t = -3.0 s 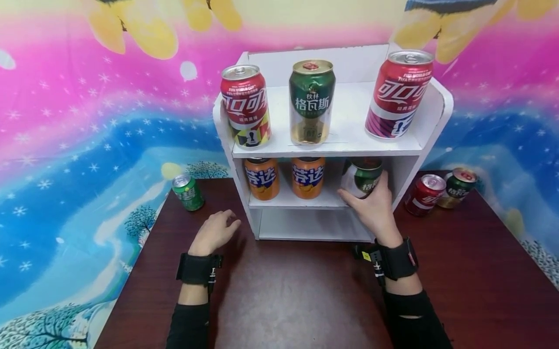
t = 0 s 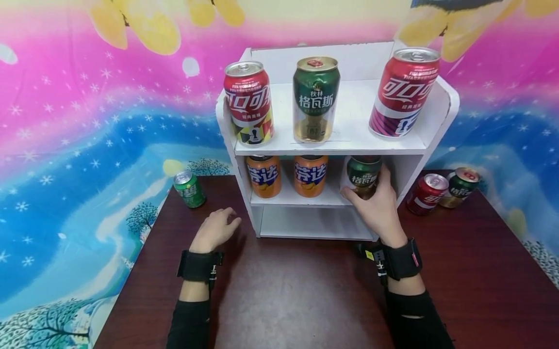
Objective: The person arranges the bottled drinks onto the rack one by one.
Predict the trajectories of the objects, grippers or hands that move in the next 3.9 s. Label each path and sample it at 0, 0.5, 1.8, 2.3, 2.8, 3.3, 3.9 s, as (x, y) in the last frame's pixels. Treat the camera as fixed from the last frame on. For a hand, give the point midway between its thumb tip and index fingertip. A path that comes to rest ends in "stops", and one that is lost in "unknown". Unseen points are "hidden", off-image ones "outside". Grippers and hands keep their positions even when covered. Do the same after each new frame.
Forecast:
right hand: (363, 175) (362, 175) (367, 174) (373, 174) (373, 174) (376, 182) (385, 226)

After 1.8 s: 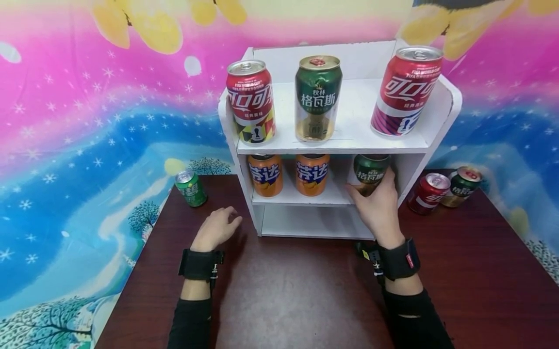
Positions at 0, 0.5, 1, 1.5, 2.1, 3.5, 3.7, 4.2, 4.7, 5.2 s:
right hand: (369, 173) (375, 173) (375, 173) (377, 181) (387, 225) (440, 185) (439, 185) (436, 186) (437, 189) (431, 193)

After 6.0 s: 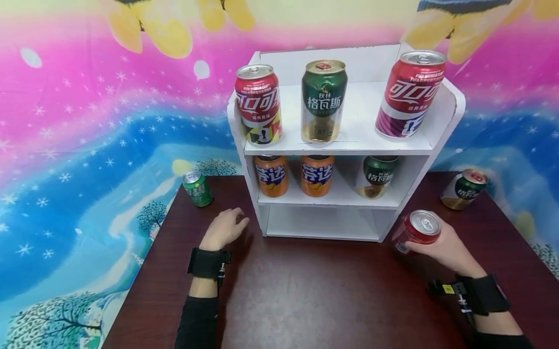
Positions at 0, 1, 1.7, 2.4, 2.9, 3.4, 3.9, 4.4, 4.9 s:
red Coca-Cola can: (417, 232) (384, 244) (344, 231) (333, 226) (323, 225) (315, 223) (306, 221) (300, 218) (294, 218)
right hand: (414, 229) (378, 245) (342, 231) (331, 222) (321, 222) (312, 222) (303, 217) (297, 214) (291, 213)

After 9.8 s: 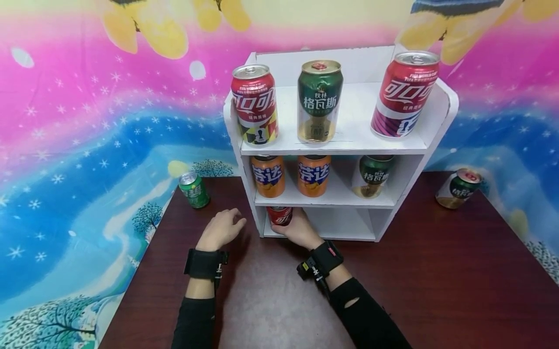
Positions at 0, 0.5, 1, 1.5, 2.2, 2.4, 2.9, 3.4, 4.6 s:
right hand: (279, 212) (280, 213) (280, 212) (280, 212) (280, 212) (279, 212) (279, 214) (278, 214) (287, 221)

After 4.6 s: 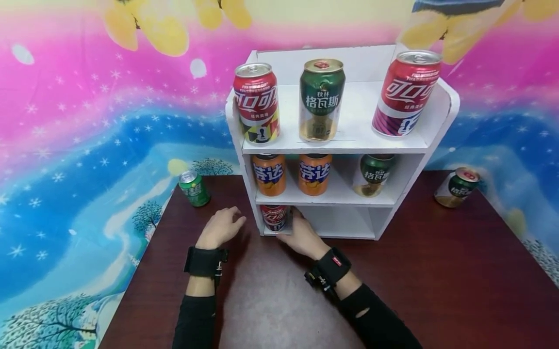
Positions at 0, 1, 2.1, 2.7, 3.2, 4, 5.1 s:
green and gold kvass can: (457, 187) (457, 187) (458, 189) (458, 187) (457, 188) (439, 202) (411, 249)
right hand: (287, 220) (380, 263) (469, 189) (469, 183) (467, 184) (440, 197) (409, 244)

